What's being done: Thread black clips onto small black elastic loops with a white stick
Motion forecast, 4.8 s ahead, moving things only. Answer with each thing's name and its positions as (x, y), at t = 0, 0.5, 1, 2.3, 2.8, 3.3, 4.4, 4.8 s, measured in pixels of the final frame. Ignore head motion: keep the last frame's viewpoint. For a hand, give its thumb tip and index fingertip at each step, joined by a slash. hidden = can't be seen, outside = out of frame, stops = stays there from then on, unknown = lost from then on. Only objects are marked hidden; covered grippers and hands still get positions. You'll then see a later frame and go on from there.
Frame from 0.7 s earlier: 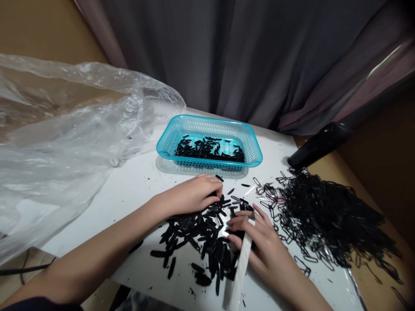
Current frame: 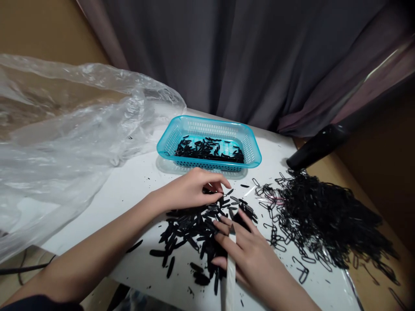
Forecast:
white stick tool: (231, 270) (236, 267) (244, 263) (295, 237) (346, 241) hidden (268, 259) (270, 262)
left hand: (219, 195)/(230, 191) (216, 193)/(223, 196) (223, 223)/(227, 225) (246, 235)/(252, 232) (214, 178)/(222, 179) (199, 188)/(202, 191) (216, 182)/(217, 185) (223, 190)/(220, 192)
right hand: (214, 257)/(212, 242) (219, 250)/(220, 234) (230, 243)/(229, 236) (249, 211)/(237, 213) (294, 192)/(278, 191) unknown

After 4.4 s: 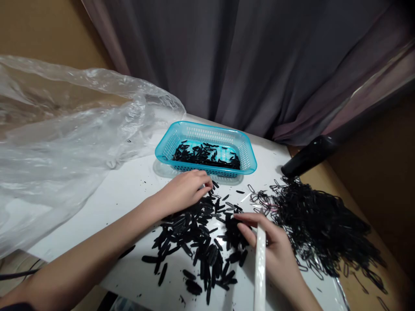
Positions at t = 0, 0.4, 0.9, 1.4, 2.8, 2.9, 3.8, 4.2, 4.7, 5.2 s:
white stick tool: (261, 266) (263, 268) (249, 257) (294, 233) (263, 268) (267, 268) (266, 269) (268, 269) (277, 270) (270, 270)
black oblong piece with loop rim: hidden hidden hidden hidden (236, 216) (237, 215) (243, 219) (243, 215) (243, 215) (247, 224)
left hand: (212, 188)/(213, 191) (219, 195)/(216, 198) (234, 219)/(234, 217) (203, 191)/(203, 196) (238, 223)/(236, 222) (237, 220)/(235, 224) (243, 224)/(243, 227) (244, 214)/(239, 220) (242, 215)/(235, 223) (245, 222)/(243, 228)
right hand: (240, 223)/(236, 219) (242, 226)/(236, 225) (243, 220)/(241, 219) (288, 207)/(294, 198) (243, 218)/(237, 224) (244, 218)/(237, 221) (247, 223)/(246, 230) (246, 221)/(242, 227) (246, 222)/(240, 224) (248, 228)/(248, 234)

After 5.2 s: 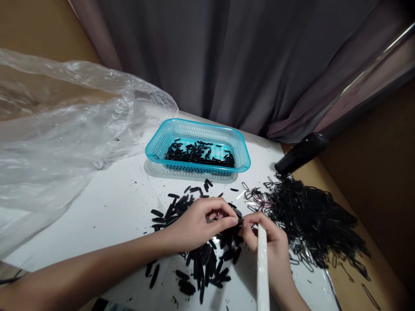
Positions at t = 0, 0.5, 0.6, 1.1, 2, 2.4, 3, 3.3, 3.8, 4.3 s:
white stick tool: (263, 266) (264, 266) (265, 266) (267, 268) (286, 265) (281, 266) (262, 268) (269, 266) (279, 266) (270, 270)
left hand: (238, 220)/(236, 226) (245, 229)/(236, 228) (244, 237)/(237, 231) (238, 259)/(242, 239) (239, 236)/(243, 229) (238, 233)/(240, 218) (236, 233)/(240, 216) (236, 224)/(237, 208) (241, 223)/(240, 222) (238, 231)/(232, 225)
right hand: (241, 226)/(242, 232) (242, 225)/(241, 232) (244, 225)/(244, 231) (247, 222)/(247, 229) (251, 214)/(249, 226) (239, 223)/(236, 221) (236, 227)/(246, 236) (243, 220)/(247, 229) (244, 220)/(245, 226) (237, 224)/(235, 215)

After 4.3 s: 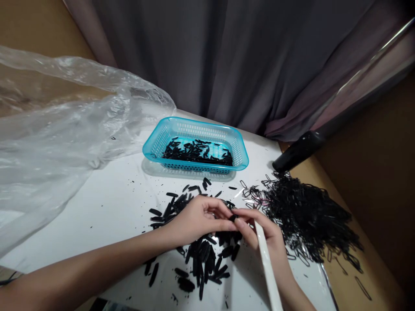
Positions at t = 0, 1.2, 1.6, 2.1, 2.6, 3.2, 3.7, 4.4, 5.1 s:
white stick tool: (268, 265) (259, 262) (244, 260) (284, 221) (302, 216) (258, 233) (239, 258) (187, 233) (243, 247)
left hand: (237, 229)/(231, 223) (238, 215)/(233, 215) (237, 213)/(230, 211) (228, 195)/(225, 191) (215, 177)/(217, 189) (214, 200)/(225, 198) (175, 214)/(183, 200) (148, 232)/(160, 223) (148, 234)/(156, 234)
right hand: (235, 221)/(233, 213) (243, 216)/(241, 221) (242, 219)/(239, 222) (284, 200)/(283, 195) (297, 198)/(302, 193) (258, 211)/(253, 211) (238, 222)/(231, 216) (193, 214)/(191, 215) (219, 207)/(237, 217)

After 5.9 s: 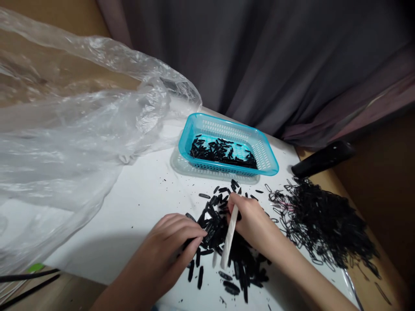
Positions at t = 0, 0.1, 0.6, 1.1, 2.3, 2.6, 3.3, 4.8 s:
white stick tool: (230, 235) (233, 239) (315, 239) (329, 233) (269, 238) (326, 232) (233, 234) (223, 260)
small gray metal blade: (182, 248) (181, 248) (179, 251) (181, 249) (175, 249) (164, 242) (174, 246) (175, 245)
left hand: (194, 240)/(205, 240) (194, 240)/(205, 240) (194, 239)/(205, 240) (195, 240)/(206, 239) (192, 236)/(203, 235) (183, 230)/(191, 228) (190, 231)/(199, 234) (197, 230)/(200, 234)
right hand: (235, 217)/(232, 215) (236, 218)/(235, 217) (292, 211)/(311, 216) (318, 219)/(331, 223) (265, 214)/(271, 222) (311, 210)/(327, 219) (223, 211)/(235, 215) (214, 237)/(219, 233)

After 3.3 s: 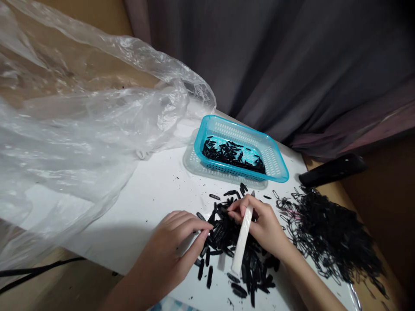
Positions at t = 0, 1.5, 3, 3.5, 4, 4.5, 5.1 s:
white stick tool: (243, 237) (236, 261) (217, 262) (214, 266) (276, 298) (317, 287) (259, 284)
small gray metal blade: (188, 243) (188, 241) (160, 230) (159, 221) hidden hidden hidden
left hand: (203, 230)/(212, 234) (209, 229)/(212, 233) (175, 215)/(177, 232) (172, 214)/(174, 231) (205, 251)/(207, 264) (197, 229)/(206, 228) (218, 243)/(224, 244)
right hand: (234, 214)/(246, 218) (225, 238)/(232, 235) (212, 235)/(222, 237) (210, 239)/(218, 248) (256, 270)/(272, 289) (298, 253)/(305, 260) (237, 244)/(227, 235)

